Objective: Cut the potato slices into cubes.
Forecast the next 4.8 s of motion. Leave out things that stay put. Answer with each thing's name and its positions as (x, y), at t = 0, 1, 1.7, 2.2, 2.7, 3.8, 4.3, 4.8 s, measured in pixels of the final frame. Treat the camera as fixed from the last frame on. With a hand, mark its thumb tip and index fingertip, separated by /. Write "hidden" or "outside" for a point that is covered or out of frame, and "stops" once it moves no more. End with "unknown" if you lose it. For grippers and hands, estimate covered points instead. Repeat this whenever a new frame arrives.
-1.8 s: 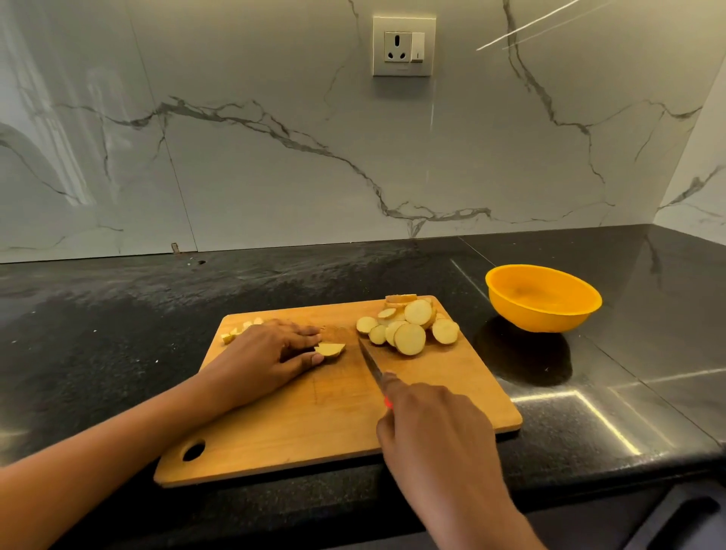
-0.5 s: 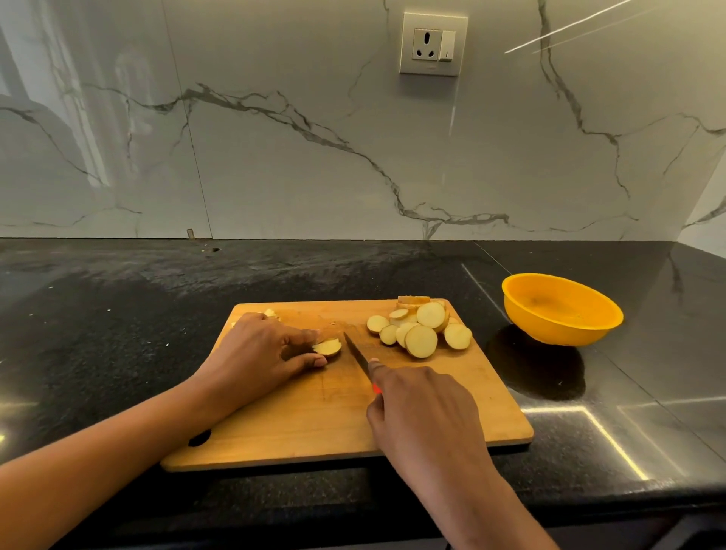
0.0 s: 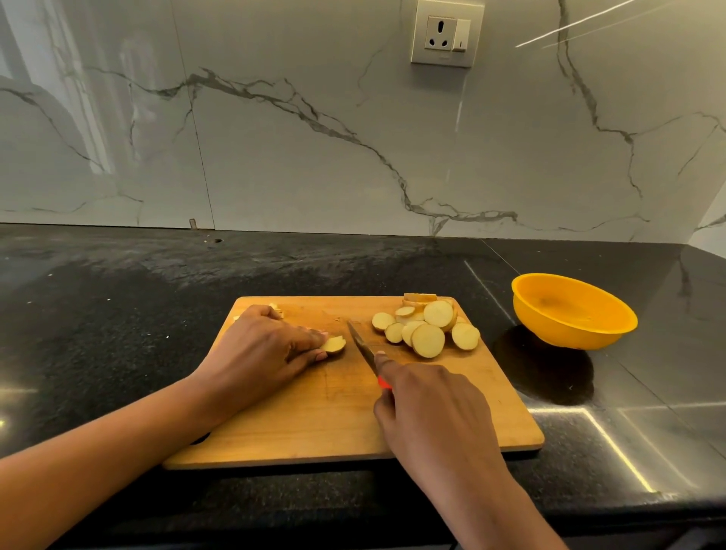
red-handled knife: (379, 374) (355, 363) (372, 393) (364, 379) (344, 363) (371, 373) (402, 286) (404, 290)
small potato slice: (334, 344) (337, 344) (336, 343) (329, 343) (332, 344) (331, 348) (324, 355) (282, 317)
left hand: (325, 354)/(329, 341) (315, 372)/(338, 345) (314, 371)/(338, 345) (305, 377)/(330, 342) (305, 379)/(332, 343) (321, 366)/(344, 331) (359, 371)/(370, 341) (292, 310)/(296, 300)
right hand: (365, 369)/(362, 315) (350, 378)/(336, 321) (365, 402)/(348, 342) (350, 374)/(342, 317) (329, 379)/(323, 342) (374, 383)/(346, 327) (399, 298)/(395, 255) (403, 303)/(404, 262)

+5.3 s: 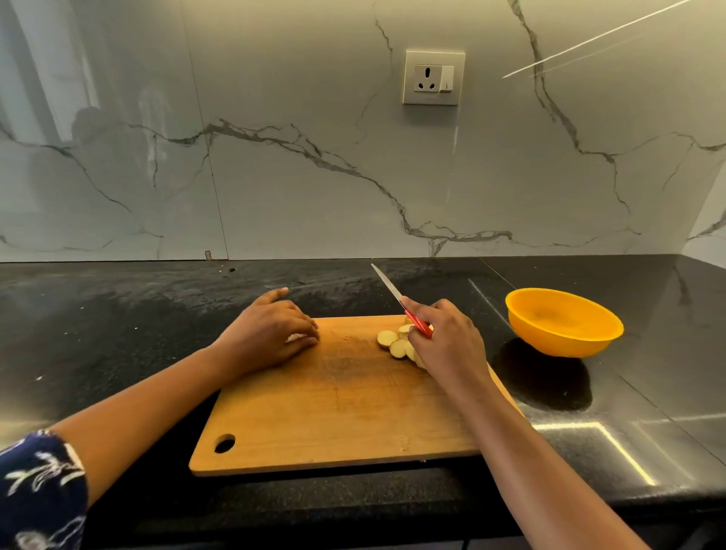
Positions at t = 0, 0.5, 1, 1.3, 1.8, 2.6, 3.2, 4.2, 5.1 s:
red-handled knife: (408, 311) (426, 304) (422, 308) (403, 349) (376, 387) (372, 405) (365, 386) (374, 381) (355, 398)
round potato slice: (387, 338) (387, 338) (356, 327) (340, 363) stops
left hand: (318, 338)/(318, 340) (354, 331)/(370, 302) (354, 339)/(370, 312) (337, 376)/(351, 349) (322, 390)/(342, 366) (322, 391)/(341, 366) (319, 392)/(340, 365) (319, 392)/(338, 360) (319, 392)/(338, 366)
right hand: (407, 321)/(407, 285) (425, 314)/(427, 278) (417, 315)/(421, 280) (398, 352)/(399, 318) (369, 382)/(366, 339) (371, 418)/(360, 360) (355, 382)/(352, 337) (363, 378)/(357, 328) (352, 418)/(342, 359)

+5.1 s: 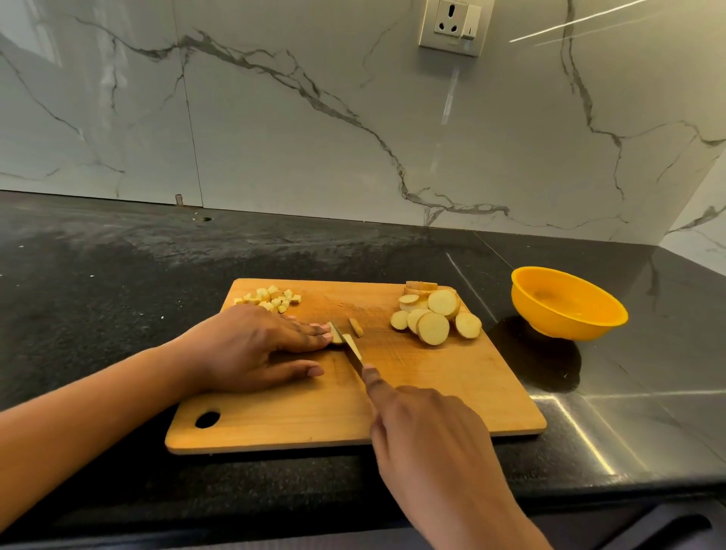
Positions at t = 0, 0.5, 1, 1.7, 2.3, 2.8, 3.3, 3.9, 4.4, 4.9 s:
red-handled knife: (363, 373) (357, 365) (340, 352) (419, 272) (421, 284) (423, 284) (429, 282) (426, 284) (428, 284) (425, 331)
left hand: (320, 365)/(337, 335) (319, 356)/(333, 341) (321, 357)/(334, 341) (340, 333)/(349, 294) (364, 338)/(365, 327) (340, 306)/(357, 304) (359, 307)/(372, 310) (335, 309)/(354, 318) (327, 337)/(353, 328) (351, 344)/(341, 291)
right hand: (358, 396)/(349, 329) (350, 368)/(345, 307) (340, 374)/(331, 315) (417, 278)/(422, 240) (419, 290)/(426, 252) (424, 288)/(429, 253) (428, 287)/(436, 251) (425, 287)/(436, 253) (425, 285)/(436, 253) (420, 327)/(419, 290)

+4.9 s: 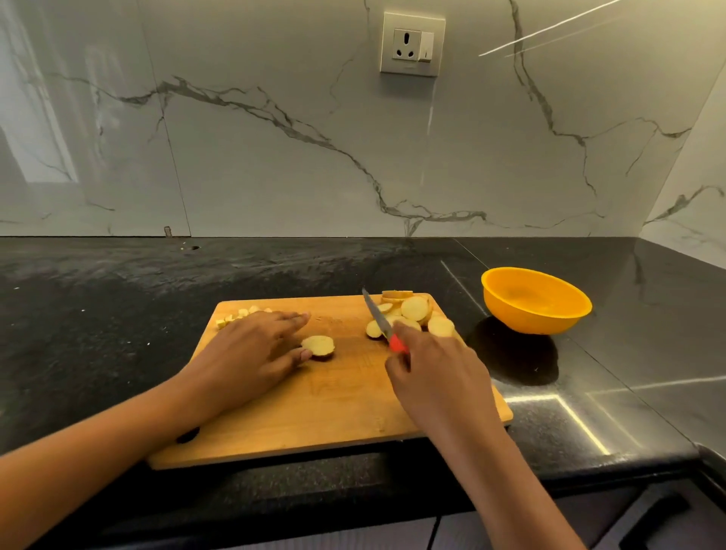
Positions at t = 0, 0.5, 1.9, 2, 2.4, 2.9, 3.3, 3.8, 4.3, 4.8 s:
red-handled knife: (391, 336) (347, 374) (336, 374) (335, 373) (330, 365) (339, 371) (320, 366) (321, 381) (322, 372) (342, 416)
left hand: (321, 353)/(315, 305) (310, 347)/(322, 320) (269, 400)/(317, 345) (268, 401)/(317, 344) (268, 401)/(318, 345) (268, 392)/(312, 340) (263, 398)/(311, 348) (267, 393)/(312, 348) (282, 399)/(318, 370) (280, 392)/(310, 367)
right hand: (385, 333)/(384, 298) (346, 381)/(350, 331) (332, 382)/(336, 326) (334, 385)/(334, 327) (331, 391)/(325, 332) (336, 374)/(339, 319) (319, 385)/(316, 326) (317, 411)/(312, 344) (321, 397)/(317, 337) (339, 440)/(326, 371)

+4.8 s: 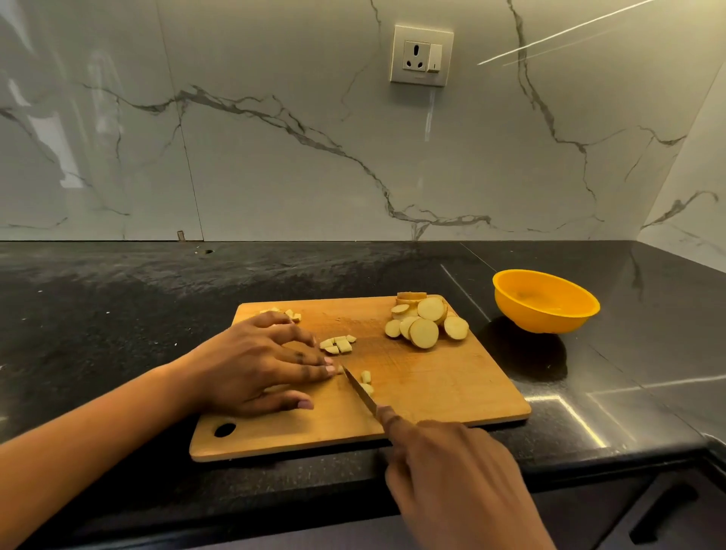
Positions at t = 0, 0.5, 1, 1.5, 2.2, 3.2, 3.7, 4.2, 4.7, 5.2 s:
red-handled knife: (375, 409) (382, 376) (398, 367) (408, 368) (447, 354) (441, 317) (421, 316) stops
round potato slice: (338, 345) (352, 356) (334, 350) (338, 345) (319, 330) (283, 326) stops
left hand: (311, 388)/(336, 365) (354, 390)/(384, 345) (359, 361)/(380, 320) (347, 361)/(360, 338) (341, 330)/(343, 322) (301, 290)/(308, 275) (306, 302)/(316, 297) (315, 322)/(317, 311) (301, 280)/(308, 277) (286, 288)/(302, 290)
right hand: (374, 432)/(358, 367) (399, 425)/(366, 370) (430, 419)/(399, 375) (444, 409)/(410, 365) (467, 388)/(454, 357) (445, 331)/(441, 302) (424, 328)/(420, 298) stops

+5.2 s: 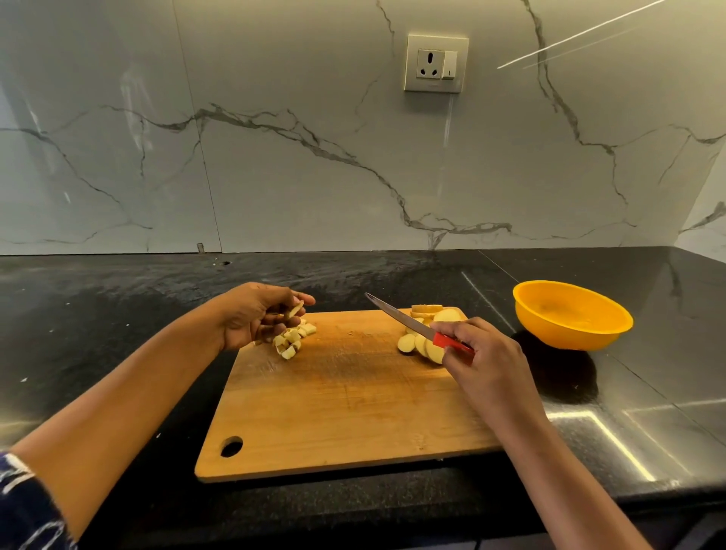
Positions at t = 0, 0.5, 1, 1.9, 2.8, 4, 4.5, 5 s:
red-handled knife: (434, 336) (436, 336) (435, 338) (434, 338) (479, 316) (461, 321) (429, 357) (414, 368)
thick stacked potato slices: (427, 310) (427, 310) (427, 310) (427, 310) (424, 311) (363, 360) (372, 353) (372, 352)
left hand: (297, 302)/(313, 303) (297, 316)/(314, 307) (279, 323)/(306, 305) (327, 340)/(329, 327) (436, 306)/(432, 302) (347, 358)/(357, 324) (364, 362)/(376, 320) (347, 391)/(372, 350)
right hand: (438, 346)/(432, 317) (441, 346)/(433, 318) (440, 347)/(432, 317) (440, 349)/(431, 321) (483, 326)/(483, 297) (463, 330)/(465, 302) (425, 357)/(424, 332) (411, 369)/(404, 326)

